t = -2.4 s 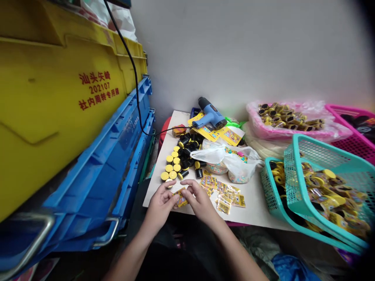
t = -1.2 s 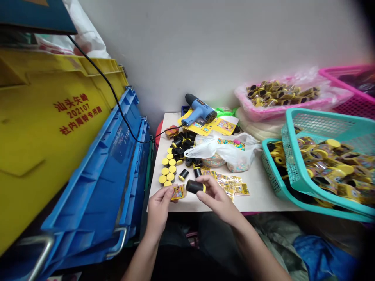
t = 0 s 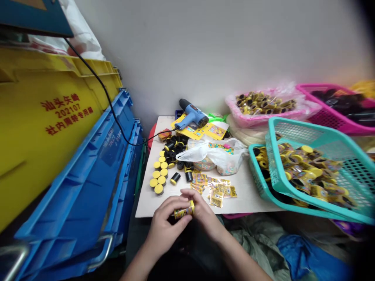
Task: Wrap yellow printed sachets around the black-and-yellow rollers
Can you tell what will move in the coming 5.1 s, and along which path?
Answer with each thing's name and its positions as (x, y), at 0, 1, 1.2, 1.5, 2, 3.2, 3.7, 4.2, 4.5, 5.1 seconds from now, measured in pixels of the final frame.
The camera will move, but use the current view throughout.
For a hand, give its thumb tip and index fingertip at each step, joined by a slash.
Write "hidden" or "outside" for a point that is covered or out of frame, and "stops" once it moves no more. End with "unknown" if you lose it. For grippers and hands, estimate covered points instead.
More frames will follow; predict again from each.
yellow printed sachet: hidden (195, 188) (184, 193) (175, 201) (157, 196) (176, 210) (315, 161) hidden hidden hidden
black-and-yellow roller: (175, 179) (175, 179) (175, 179) (175, 179) (179, 178) (180, 210) (315, 161) hidden hidden hidden
yellow printed sachet: hidden hidden hidden hidden hidden hidden hidden hidden (187, 193) (147, 203)
left hand: (188, 219)/(189, 207) (185, 194)/(182, 186) (187, 190)/(182, 183) (176, 201)/(169, 188) (153, 195)/(156, 192) (184, 215)/(183, 205) (189, 209)/(192, 201) (174, 205)/(177, 204) (180, 197)/(178, 188) (143, 202)/(144, 198)
right hand: (188, 210)/(181, 194) (203, 188)/(196, 187) (198, 192)/(197, 180) (183, 194)/(180, 186) (176, 183)/(177, 175) (188, 203)/(175, 196) (277, 177)/(320, 160) (206, 175)/(206, 178) (193, 192)/(191, 188) (155, 194)/(153, 185)

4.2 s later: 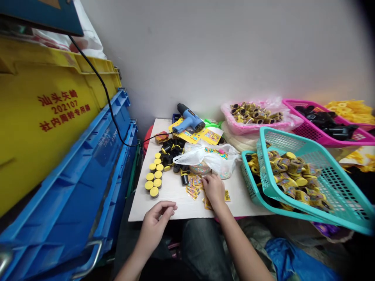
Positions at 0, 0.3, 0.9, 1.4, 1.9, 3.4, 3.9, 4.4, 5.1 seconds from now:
yellow printed sachet: hidden (185, 197) (143, 207) (152, 203) (165, 195) hidden hidden hidden hidden
black-and-yellow roller: (154, 193) (154, 193) (152, 192) (170, 193) (179, 191) hidden hidden hidden hidden
yellow printed sachet: hidden hidden hidden hidden hidden hidden hidden (192, 193) (166, 202)
black-and-yellow roller: (149, 186) (149, 186) (149, 186) (149, 186) (149, 186) hidden (179, 192) (185, 189) (181, 192)
left hand: (172, 208)/(175, 207) (178, 200)/(176, 191) (140, 205)/(140, 201) (147, 204)/(150, 198) (162, 194)/(164, 191) (165, 203)/(167, 194) (175, 197)/(174, 186) (189, 198)/(182, 186) (167, 202)/(164, 194)
right hand: (203, 179)/(202, 182) (191, 195)/(188, 192) (152, 197)/(150, 188) (171, 193)/(171, 187) (183, 190)/(182, 186) unknown

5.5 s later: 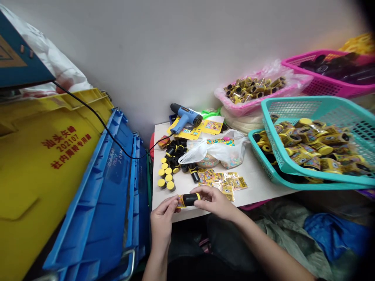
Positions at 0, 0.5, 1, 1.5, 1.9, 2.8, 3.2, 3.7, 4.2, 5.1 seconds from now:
yellow printed sachet: (180, 201) (186, 207) (193, 209) hidden hidden hidden hidden hidden hidden hidden
black-and-yellow roller: (191, 199) (191, 206) (199, 205) hidden hidden hidden hidden hidden hidden hidden
yellow printed sachet: hidden hidden hidden hidden hidden (182, 199) (174, 202) (183, 204) (183, 210) (312, 153)
black-and-yellow roller: (196, 176) (196, 176) (196, 176) (196, 176) (196, 176) (196, 176) (195, 184) (197, 197) (190, 207) (316, 151)
left hand: (176, 200)/(177, 197) (191, 211)/(189, 202) (198, 214)/(199, 204) (196, 207)/(201, 204) (192, 206)/(197, 204) (184, 198)/(178, 190) (175, 200)/(176, 199) (180, 201)/(182, 201) (194, 212)/(192, 202) (191, 206)/(195, 201)
right hand: (195, 203)/(191, 196) (198, 208)/(189, 196) (200, 204)/(193, 195) (230, 166)/(231, 166) (214, 174)/(213, 175) (200, 177)/(203, 175) (192, 186)/(192, 178) (198, 198)/(199, 192) (198, 198)/(192, 198) (258, 164)/(257, 159)

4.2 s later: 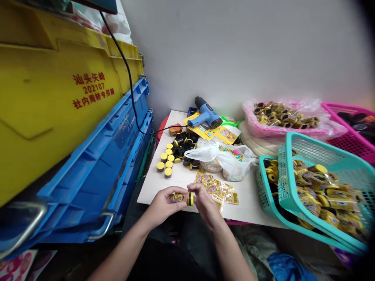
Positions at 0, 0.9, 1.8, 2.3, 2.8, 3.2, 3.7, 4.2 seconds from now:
yellow printed sachet: (180, 198) (337, 201) hidden hidden hidden hidden hidden hidden
black-and-yellow roller: (187, 199) (342, 200) hidden hidden hidden hidden hidden hidden
yellow printed sachet: hidden hidden hidden hidden (172, 190) (172, 187) (187, 193) (192, 202)
black-and-yellow roller: hidden hidden hidden hidden (201, 165) (195, 181) (195, 193) (197, 202)
left hand: (188, 205)/(189, 195) (187, 199)/(192, 195) (192, 198)/(194, 198) (197, 193)/(199, 194) (173, 189)/(170, 187) (172, 184)/(172, 184) (183, 192)/(186, 189) (198, 208)/(197, 197)
right hand: (198, 194)/(190, 191) (272, 188)/(270, 183) (212, 185)/(213, 188) (220, 178)/(218, 179) (194, 163)/(197, 164) (191, 184)/(191, 175) (199, 197)/(195, 188) (207, 195)/(193, 188)

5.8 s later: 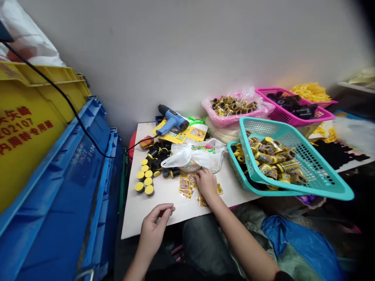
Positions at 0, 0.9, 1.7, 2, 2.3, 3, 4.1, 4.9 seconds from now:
yellow printed sachet: hidden (174, 197) (157, 202) (156, 205) (159, 205) (169, 209) (282, 143) hidden
black-and-yellow roller: hidden (175, 173) (175, 173) (175, 181) (176, 189) (175, 206) (282, 143) hidden
left hand: (170, 210)/(172, 208) (172, 201)/(167, 194) (158, 203)/(152, 195) (152, 203)/(152, 201) (154, 205)/(156, 203) (170, 211)/(171, 205) (180, 215)/(186, 209) (180, 198)/(177, 190)
right hand: (196, 175)/(197, 177) (177, 200)/(176, 190) (163, 203)/(162, 194) (173, 178)/(166, 170) (177, 190)/(176, 183) (180, 211)/(177, 200) (238, 165)/(242, 155) (187, 198)/(185, 189)

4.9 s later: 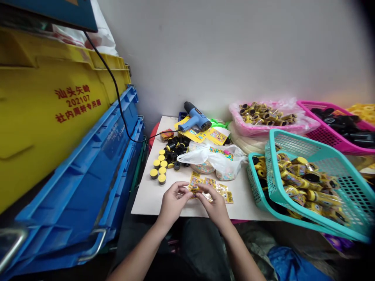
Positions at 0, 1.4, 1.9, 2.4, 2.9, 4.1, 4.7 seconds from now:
yellow printed sachet: (195, 189) (163, 190) (179, 200) (179, 207) (308, 170) hidden hidden
black-and-yellow roller: (177, 165) (183, 177) (190, 199) (185, 207) (308, 170) hidden hidden
yellow printed sachet: hidden hidden hidden hidden hidden (172, 200) (159, 195)
left hand: (191, 193)/(189, 185) (160, 189)/(162, 187) (176, 199)/(178, 196) (188, 210)/(188, 202) (183, 202)/(188, 198) (169, 198)/(166, 190) (153, 193)/(155, 192)
right hand: (198, 195)/(197, 186) (181, 179)/(183, 169) (187, 207)/(185, 195) (192, 200)/(181, 194) (270, 180)/(290, 170) (177, 188)/(176, 182) (179, 185)/(180, 183)

